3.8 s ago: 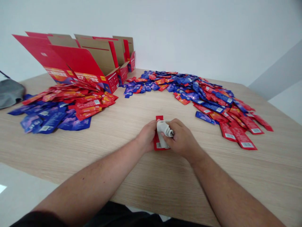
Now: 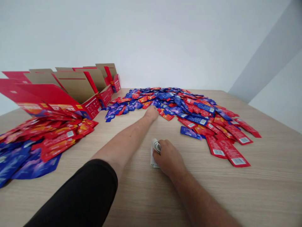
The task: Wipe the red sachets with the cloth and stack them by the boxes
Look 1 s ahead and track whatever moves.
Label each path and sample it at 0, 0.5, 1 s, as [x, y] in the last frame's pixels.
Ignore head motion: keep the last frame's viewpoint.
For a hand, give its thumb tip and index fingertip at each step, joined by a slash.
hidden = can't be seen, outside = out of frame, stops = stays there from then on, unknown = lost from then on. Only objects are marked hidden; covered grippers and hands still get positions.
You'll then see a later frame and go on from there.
white cloth: [155, 152] [154, 152] [160, 141]
right hand: [156, 149]/[157, 149] [156, 150]/[156, 149] [158, 142]/[159, 140]

